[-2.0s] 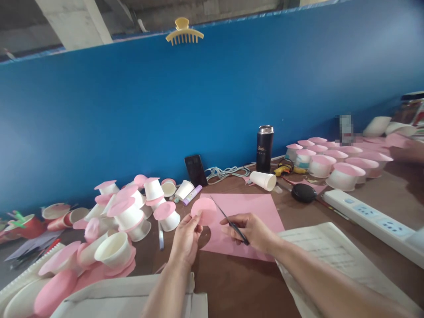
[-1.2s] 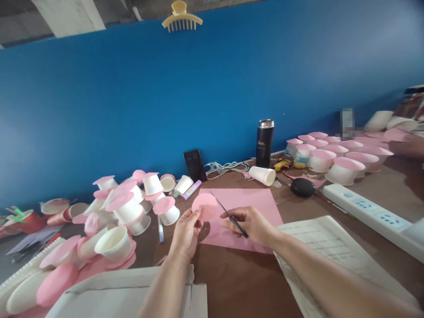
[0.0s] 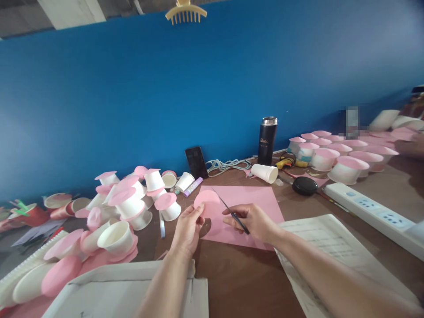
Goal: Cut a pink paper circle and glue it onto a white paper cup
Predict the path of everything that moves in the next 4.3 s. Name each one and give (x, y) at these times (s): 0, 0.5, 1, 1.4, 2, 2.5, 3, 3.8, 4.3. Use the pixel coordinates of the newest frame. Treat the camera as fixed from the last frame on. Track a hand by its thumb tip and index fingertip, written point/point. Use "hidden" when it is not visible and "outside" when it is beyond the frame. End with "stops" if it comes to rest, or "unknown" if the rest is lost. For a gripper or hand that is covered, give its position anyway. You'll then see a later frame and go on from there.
black-handled scissors: (233, 214) (233, 214) (232, 217) (232, 221) (217, 219) (215, 225) stops
right hand: (224, 218)/(223, 216) (223, 219)/(223, 216) (225, 224)/(229, 213) (233, 227)/(231, 210) (218, 219)/(219, 219) (210, 181)/(208, 183) (204, 166)/(202, 167) (207, 174)/(204, 174) (204, 168)/(207, 162)

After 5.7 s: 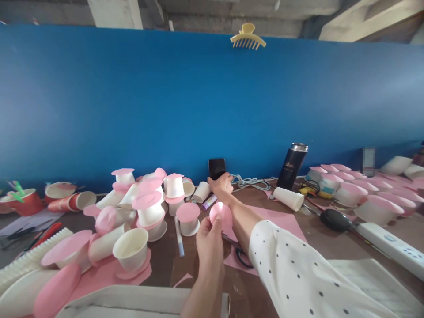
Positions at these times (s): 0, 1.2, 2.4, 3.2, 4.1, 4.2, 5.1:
pink paper circle: (221, 217) (227, 221) (229, 221) stops
right hand: (209, 177)/(224, 175) (228, 181)/(221, 182) (222, 193)/(218, 192) stops

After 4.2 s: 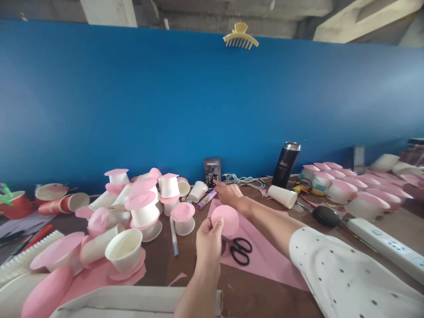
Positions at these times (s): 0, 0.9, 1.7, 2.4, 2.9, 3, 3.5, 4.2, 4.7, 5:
black-handled scissors: (235, 246) (235, 246) (235, 246) (235, 246) (235, 246) (235, 246) (233, 246) (237, 251) (244, 236) (269, 224)
left hand: (223, 217)/(223, 222) (223, 216)/(223, 224) (224, 217)/(223, 224) (223, 217)/(223, 224) (224, 217)/(224, 224) (223, 217)/(223, 224) (218, 216)/(218, 227) (219, 220)/(218, 231) (218, 219)/(216, 227) unknown
right hand: (219, 193)/(215, 190) (218, 193)/(214, 189) (223, 193)/(219, 190) (221, 192)/(217, 189) (221, 194)/(218, 191) (224, 195)/(220, 195) (244, 239)/(239, 234) (240, 255)/(242, 252) (248, 243)/(246, 237) (274, 226)/(263, 223)

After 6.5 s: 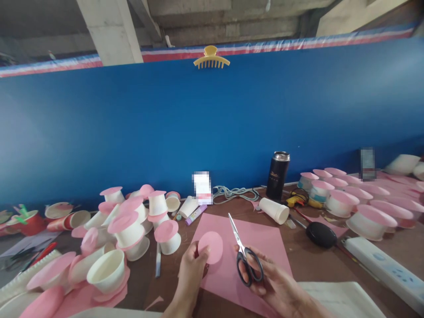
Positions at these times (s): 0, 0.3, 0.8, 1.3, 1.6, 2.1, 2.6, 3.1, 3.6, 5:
pink paper circle: (211, 247) (212, 249) (213, 252) (214, 253) (209, 246) (199, 237) (200, 238) (201, 238) (207, 239) (207, 241)
black-handled scissors: (243, 252) (238, 254) (234, 253) (230, 252) (230, 261) (228, 271) (234, 266) (229, 280) (226, 281) (223, 283)
left hand: (209, 246)/(208, 248) (208, 247)/(209, 250) (210, 249)/(209, 255) (211, 251)/(209, 259) (207, 244)/(206, 250) (198, 239)/(196, 240) (198, 239)/(197, 242) (198, 238)/(196, 244) (205, 241)/(203, 247) (206, 242)/(201, 249)

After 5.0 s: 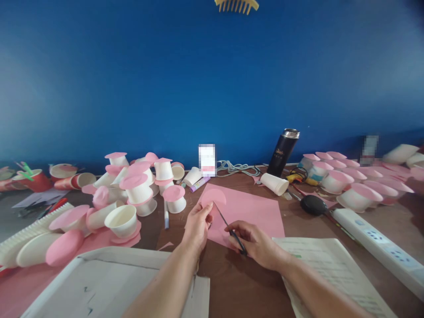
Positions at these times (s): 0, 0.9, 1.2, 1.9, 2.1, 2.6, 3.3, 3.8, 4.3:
black-handled scissors: (231, 231) (231, 232) (231, 232) (230, 232) (230, 231) (232, 231) (235, 229) (243, 220) (247, 214)
right hand: (229, 237)/(226, 233) (226, 238)/(225, 234) (226, 239)/(225, 234) (227, 238)/(225, 234) (227, 239)/(226, 234) (227, 238)/(227, 233) (235, 231)/(229, 231) (241, 226)/(244, 221) (252, 222)/(250, 210)

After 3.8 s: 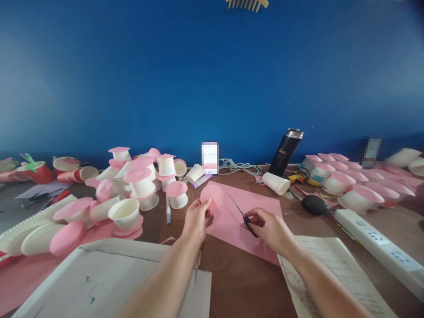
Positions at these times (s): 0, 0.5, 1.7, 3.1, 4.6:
pink paper circle: (212, 197) (221, 200) (233, 216) (233, 223) (233, 221)
left hand: (213, 197)/(207, 204) (222, 204)/(217, 205) (230, 223)/(234, 204) (233, 220)/(234, 225) (235, 219)/(234, 223)
right hand: (243, 223)/(245, 218) (253, 219)/(251, 208) (241, 218)/(241, 206) (212, 193)/(210, 196) (210, 182)/(207, 179)

